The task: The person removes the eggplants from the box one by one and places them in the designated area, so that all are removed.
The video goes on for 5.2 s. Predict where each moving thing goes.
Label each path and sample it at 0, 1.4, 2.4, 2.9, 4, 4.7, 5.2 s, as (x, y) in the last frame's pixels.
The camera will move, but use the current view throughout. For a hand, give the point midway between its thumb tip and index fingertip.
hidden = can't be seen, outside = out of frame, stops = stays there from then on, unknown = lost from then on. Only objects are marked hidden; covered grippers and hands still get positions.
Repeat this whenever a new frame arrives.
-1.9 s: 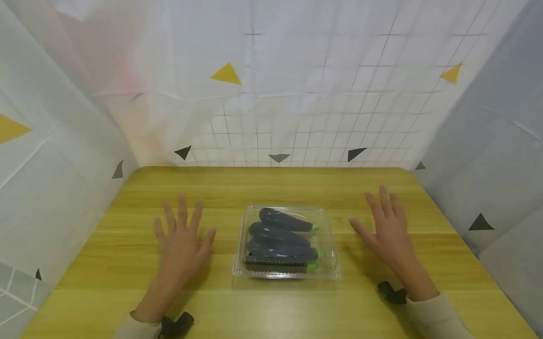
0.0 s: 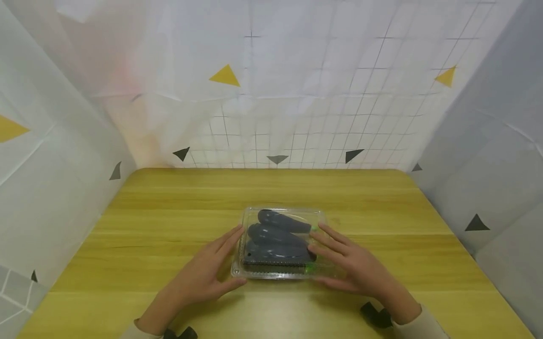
clear plastic clamshell box: (284, 243) (282, 237) (284, 237) (279, 237) (279, 238) (281, 233) (283, 231)
left hand: (250, 255) (251, 252) (251, 249) (249, 247) (247, 250) (239, 238) (243, 241)
right hand: (318, 264) (315, 256) (317, 260) (314, 262) (311, 267) (318, 253) (331, 212)

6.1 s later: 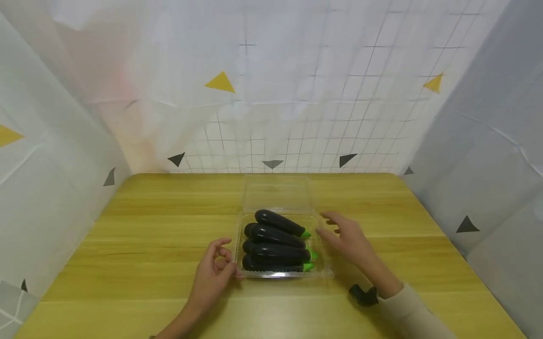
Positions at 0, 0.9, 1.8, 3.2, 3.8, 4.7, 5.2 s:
dark purple eggplant: (277, 236) (277, 236) (277, 236) (277, 236) (278, 238) (284, 233) (286, 226)
left hand: (240, 254) (237, 242) (241, 243) stops
right hand: (324, 220) (320, 225) (322, 219) (289, 238) (288, 239) (293, 231) (296, 223)

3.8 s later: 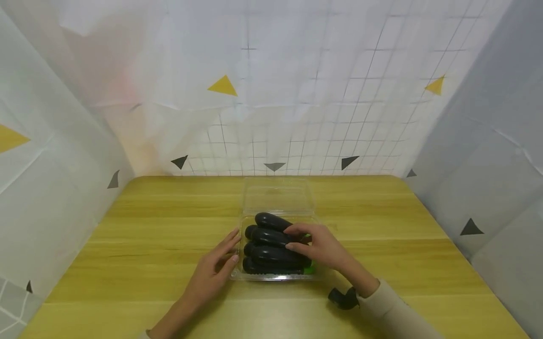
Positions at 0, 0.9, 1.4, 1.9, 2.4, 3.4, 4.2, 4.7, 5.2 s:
dark purple eggplant: (279, 238) (284, 232) (285, 225) (290, 213) (299, 206) (314, 192) (324, 189) (332, 189) (335, 191)
right hand: (290, 240) (295, 233) (298, 225) (304, 214) (312, 207) (326, 192) (337, 187) (345, 186) (346, 189)

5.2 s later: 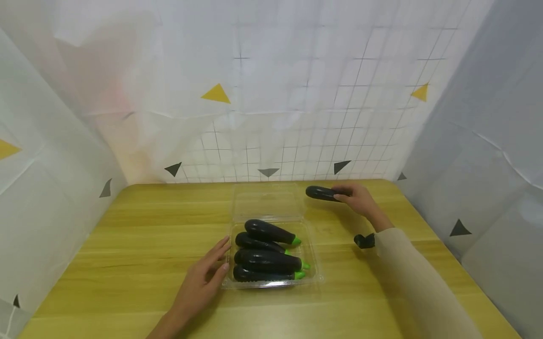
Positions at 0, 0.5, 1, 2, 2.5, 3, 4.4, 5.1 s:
right hand: (339, 192) (337, 195) (337, 194) (338, 196) (328, 193) (320, 196) (293, 221) (286, 232)

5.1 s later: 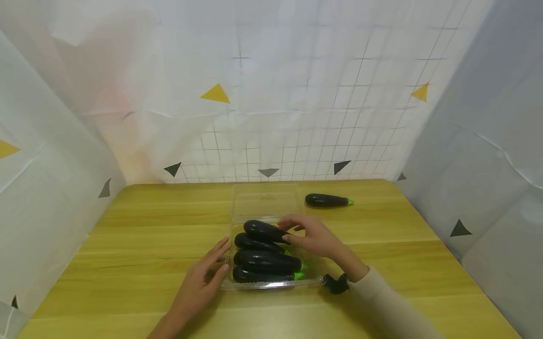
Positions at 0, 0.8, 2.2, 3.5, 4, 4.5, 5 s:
dark purple eggplant: (270, 233) (270, 233) (275, 225) (292, 212) (299, 208) (307, 204) (317, 202)
right hand: (286, 232) (284, 235) (292, 225) (310, 214) (317, 209) (324, 205) (333, 203)

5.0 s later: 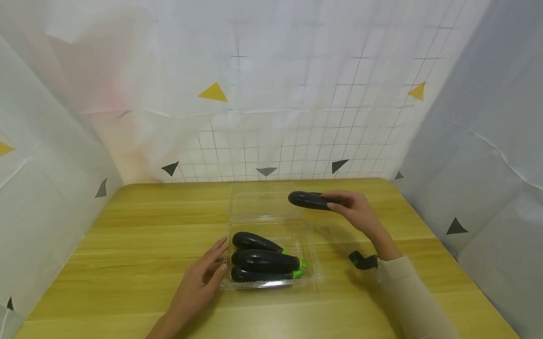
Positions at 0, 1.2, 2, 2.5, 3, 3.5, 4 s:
dark purple eggplant: (315, 201) (329, 203) (329, 210) stops
right hand: (331, 201) (348, 202) (345, 208) (342, 210) (345, 208) (344, 208) (343, 203)

